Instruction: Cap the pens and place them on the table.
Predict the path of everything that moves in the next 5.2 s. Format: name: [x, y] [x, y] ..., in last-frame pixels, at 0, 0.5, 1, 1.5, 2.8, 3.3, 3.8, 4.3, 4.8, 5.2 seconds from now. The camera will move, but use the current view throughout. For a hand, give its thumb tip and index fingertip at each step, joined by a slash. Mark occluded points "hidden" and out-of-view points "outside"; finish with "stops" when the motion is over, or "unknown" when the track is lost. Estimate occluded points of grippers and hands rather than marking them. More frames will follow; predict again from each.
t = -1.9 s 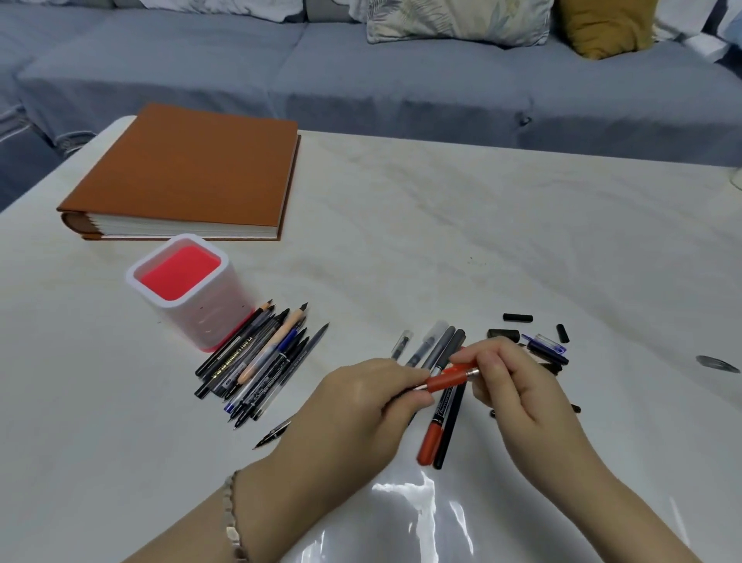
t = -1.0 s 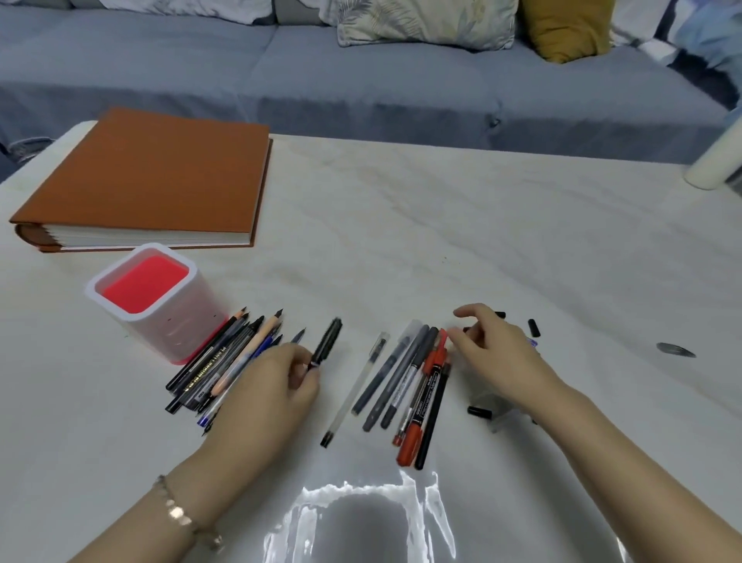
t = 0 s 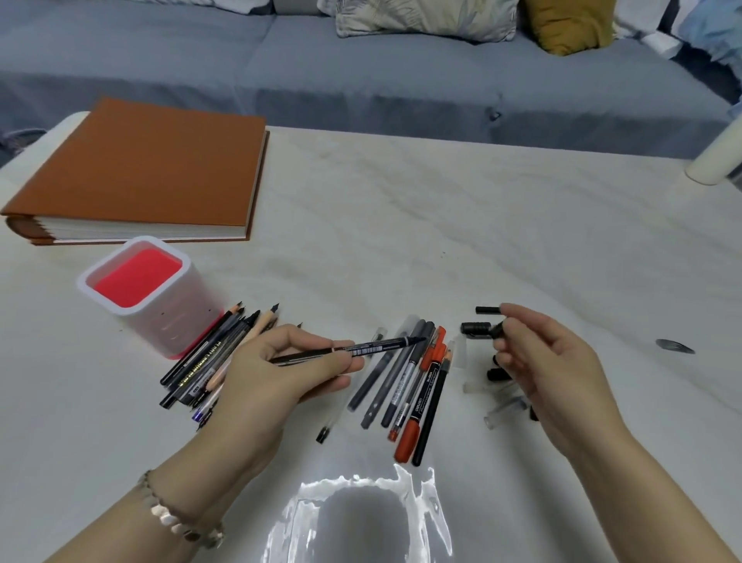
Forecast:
black twin-tip marker: [350, 351] [349, 357] [369, 376] [379, 390] [395, 368] [417, 371] [427, 379] [417, 392] [399, 402] [362, 413]
short black cap: [499, 331] [449, 337] [444, 370] [442, 385] [483, 373] stops
short black cap: hidden hidden hidden hidden hidden [532, 389] [492, 359] [461, 376] [451, 395] [425, 393]
left hand: [353, 359]/[336, 353] [350, 369]/[337, 361] [379, 382]/[387, 362] [374, 400]/[386, 373] [376, 370]/[393, 381] [397, 372]/[411, 384] [403, 384]/[426, 399] [407, 394]/[419, 370] [402, 402]/[407, 399] [381, 399]/[372, 431]
right hand: [498, 320]/[494, 309] [458, 331]/[453, 323] [440, 371]/[429, 364] [430, 385]/[422, 395] [513, 368]/[510, 361] [533, 386]/[527, 385] [481, 360]/[473, 357] [471, 376]/[442, 365] [447, 395]/[425, 386] [418, 391]/[406, 393]

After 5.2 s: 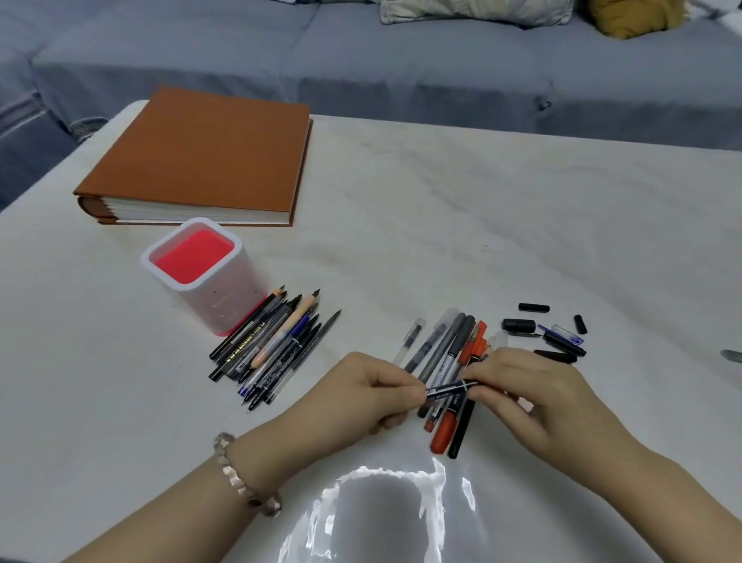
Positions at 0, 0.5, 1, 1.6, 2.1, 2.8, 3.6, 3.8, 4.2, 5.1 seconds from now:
black twin-tip marker: [431, 394] [378, 374] [389, 342] stops
short black cap: [472, 384] [424, 333] [405, 317] stops
gray gel pen: [304, 356] [304, 356] [378, 356] [411, 363] [418, 370] [398, 367] [427, 370] [434, 368] stops
translucent pen cap: [500, 346] [500, 346] [500, 346] [500, 346] [500, 346] [500, 346] [523, 350] [525, 357] [531, 366] [519, 355]
left hand: [423, 388]/[416, 417] [288, 396]/[292, 384] [362, 344]/[366, 342] [392, 364]/[405, 365] [400, 371]/[415, 372] [383, 370]/[397, 369] [409, 374]/[426, 378] [413, 373]/[432, 374] [415, 384]/[436, 386] [411, 380]/[432, 385]
right hand: [463, 382]/[449, 384] [420, 325]/[404, 321] [555, 360]/[536, 352] [540, 389]/[523, 372] [543, 378]/[538, 376] [513, 352]/[507, 344] [517, 357]/[517, 331] [516, 360]/[514, 336] [517, 363]/[508, 363] [518, 348]/[507, 356]

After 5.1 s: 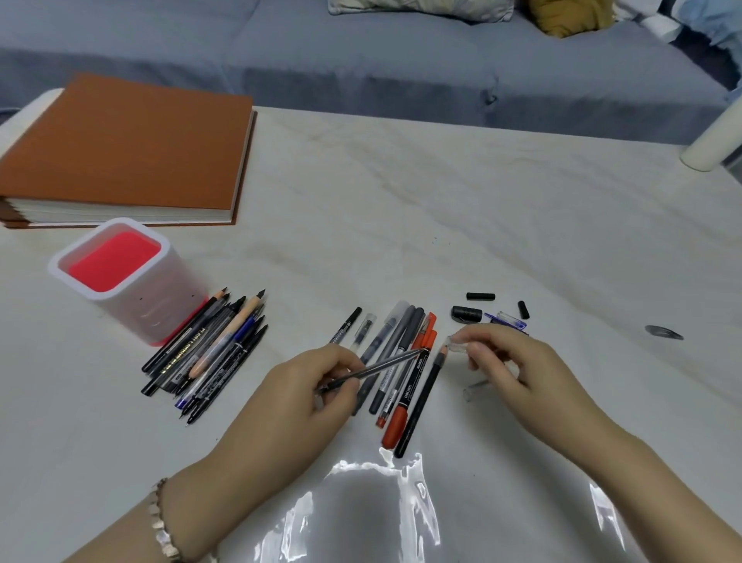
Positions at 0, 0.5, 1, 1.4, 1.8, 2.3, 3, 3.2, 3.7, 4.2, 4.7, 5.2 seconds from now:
gray gel pen: [372, 370] [364, 373] [362, 382] [330, 422] [358, 366] [365, 381] stops
translucent pen cap: [460, 346] [449, 346] [413, 363] [384, 379] hidden hidden hidden hidden hidden hidden hidden hidden
black twin-tip marker: [228, 374] [228, 374] [228, 374] [228, 374] [243, 363] [328, 342] [359, 355] [356, 359] [377, 378] [348, 351] [355, 358] [351, 356]
long black marker cap: hidden hidden hidden hidden hidden [500, 346] [463, 342] [448, 347] [417, 377] [480, 368] stops
left hand: [356, 379]/[375, 382] [354, 383]/[374, 385] [362, 386]/[376, 398] [290, 368]/[294, 381] [228, 401]/[233, 396] [326, 339]/[342, 324] [377, 364]/[384, 349] [378, 365]/[384, 354] [397, 387]/[400, 382] [357, 346]/[361, 341] [363, 352]/[370, 345] [366, 353]/[375, 344]
right hand: [460, 338]/[448, 348] [456, 340]/[427, 341] [421, 354]/[396, 354] [384, 360]/[369, 370] [409, 324]/[398, 302] [491, 340]/[489, 335] [433, 344]/[435, 342] [430, 351]/[421, 342] [406, 382]/[386, 357] [480, 341]/[470, 333] [498, 340]/[501, 327] [485, 318]/[473, 326]

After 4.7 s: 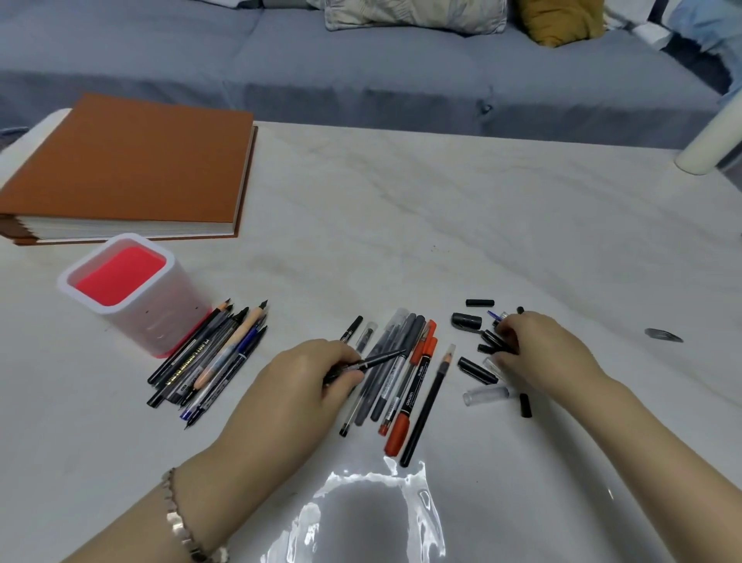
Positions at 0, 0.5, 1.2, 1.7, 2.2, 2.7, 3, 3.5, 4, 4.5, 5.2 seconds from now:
black twin-tip marker: [355, 366] [353, 364] [378, 378] [361, 361] [360, 371] [355, 372] [357, 379] [377, 383] [353, 337] [342, 339] [356, 360]
long black marker cap: [499, 341] [481, 339] [411, 372] [462, 352] [475, 367] stops
long black marker cap: [501, 334] [501, 334] [501, 334] [505, 333] [507, 333] [459, 349] [403, 369] [406, 378] [368, 308] [291, 343] [304, 367]
short black cap: [525, 405] [525, 405] [525, 405] [525, 405] [525, 405] hidden hidden hidden [525, 408] [477, 353] [431, 350]
left hand: [364, 359]/[370, 353] [367, 360]/[376, 352] [396, 388]/[401, 383] [369, 349]/[375, 349] [368, 359]/[374, 354] [365, 368]/[375, 360] [381, 372]/[385, 371] [383, 375]/[385, 389] [371, 329]/[373, 327] [342, 344]/[335, 337] [351, 376]/[345, 364]
right hand: [497, 346]/[500, 332] [484, 324]/[471, 332] [422, 364]/[402, 361] [455, 348]/[447, 349] [504, 331]/[508, 322] [455, 343]/[440, 349] [418, 363]/[401, 368] [408, 369]/[391, 369] [507, 380]/[517, 379] [473, 349]/[468, 347] [437, 348]/[433, 337]

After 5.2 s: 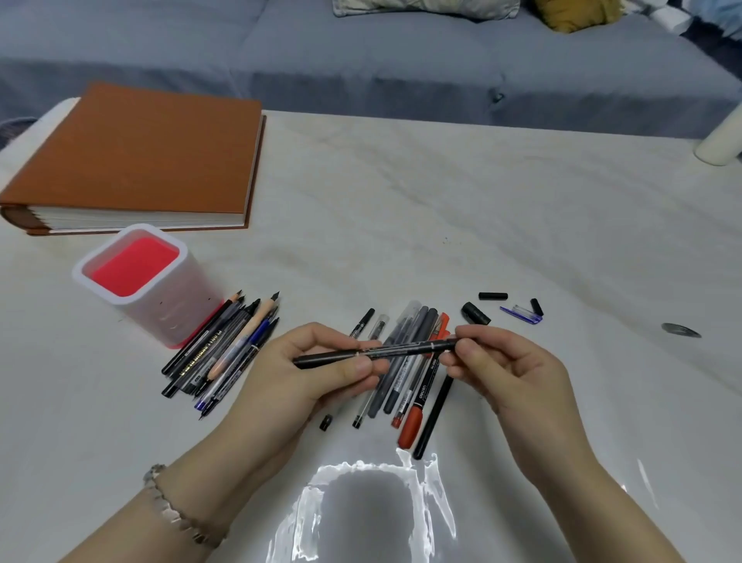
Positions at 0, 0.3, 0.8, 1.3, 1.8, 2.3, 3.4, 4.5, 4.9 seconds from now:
black twin-tip marker: [373, 353] [393, 372] [406, 394] [338, 356] [359, 339] stops
long black marker cap: [490, 372] [490, 372] [490, 372] [490, 372] [490, 372] [490, 372] [477, 349] [434, 392] [354, 302]
long black marker cap: [322, 360] [338, 380] [352, 402] [334, 400] [320, 398] [320, 398] hidden hidden hidden
short black cap: [448, 344] [462, 365] [455, 388] [368, 324] [371, 319] stops
black twin-tip marker: [235, 375] [235, 375] [235, 375] [235, 375] [260, 354] [304, 348] [355, 369] [396, 386] [341, 336]
peach-colored pen: [242, 337] [242, 337] [242, 337] [242, 337] [242, 337] [257, 334] [257, 345] stops
left hand: [369, 370]/[364, 357] [405, 389]/[390, 383] [399, 401]/[385, 417] [339, 358]/[344, 328] [234, 405]/[241, 388] [307, 340]/[313, 339] [364, 360]/[378, 350] [384, 378]/[405, 362] [349, 322]/[356, 321]
right hand: [454, 342]/[452, 331] [446, 370]/[440, 358] [436, 391]/[429, 392] [423, 364]/[408, 345] [458, 375]/[443, 368] [486, 328]/[488, 334] [448, 349]/[441, 337] [402, 390]/[414, 399] [474, 343]/[461, 330]

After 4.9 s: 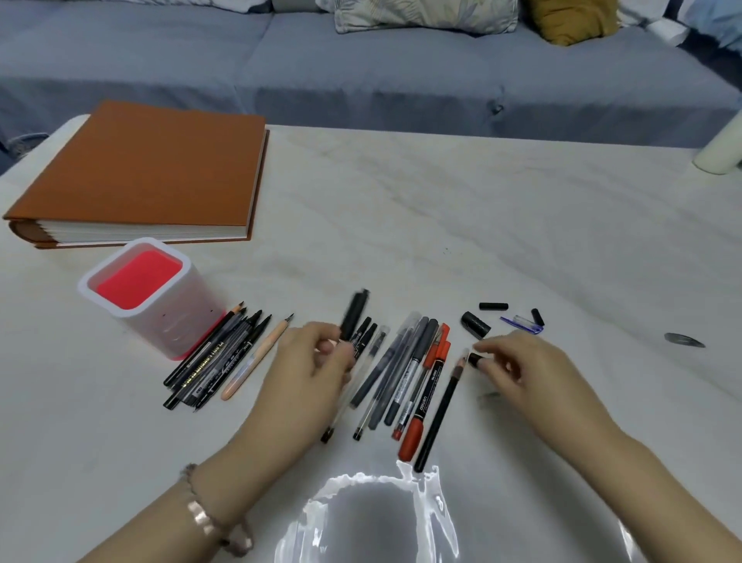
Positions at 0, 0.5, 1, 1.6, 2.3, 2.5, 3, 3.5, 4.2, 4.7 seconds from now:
short black cap: [498, 346] [504, 342] [477, 369] [494, 355] [468, 383] [469, 387] [484, 383] [484, 383] [484, 383] hidden
long black marker cap: [354, 315] [311, 367] [328, 380] [335, 393] [339, 405] [349, 408] [333, 383] [339, 389] [347, 395] [347, 411]
black twin-tip marker: [340, 349] [356, 370] [382, 377] [390, 386] [396, 396] [402, 396] [372, 371] [381, 371] [395, 376] [402, 395]
short black cap: [537, 317] [537, 317] [537, 317] [537, 317] [537, 317] [537, 317] [537, 317] [534, 313] [475, 347] [456, 378]
left hand: [349, 334]/[356, 333] [356, 369]/[346, 363] [363, 399]/[353, 382] [382, 405]/[359, 393] [405, 410]/[410, 396] [404, 401]/[409, 382] [367, 368]/[377, 385] [377, 374]/[391, 377] [389, 382]/[411, 382] [390, 398]/[416, 406]
right hand: [475, 355]/[461, 341] [504, 340]/[498, 353] [465, 368]/[454, 357] [489, 364]/[473, 342] [472, 391]/[443, 392] [472, 392]/[444, 376] [488, 365]/[476, 351] [538, 319]/[543, 325] [469, 348]/[467, 336] [450, 378]/[436, 383]

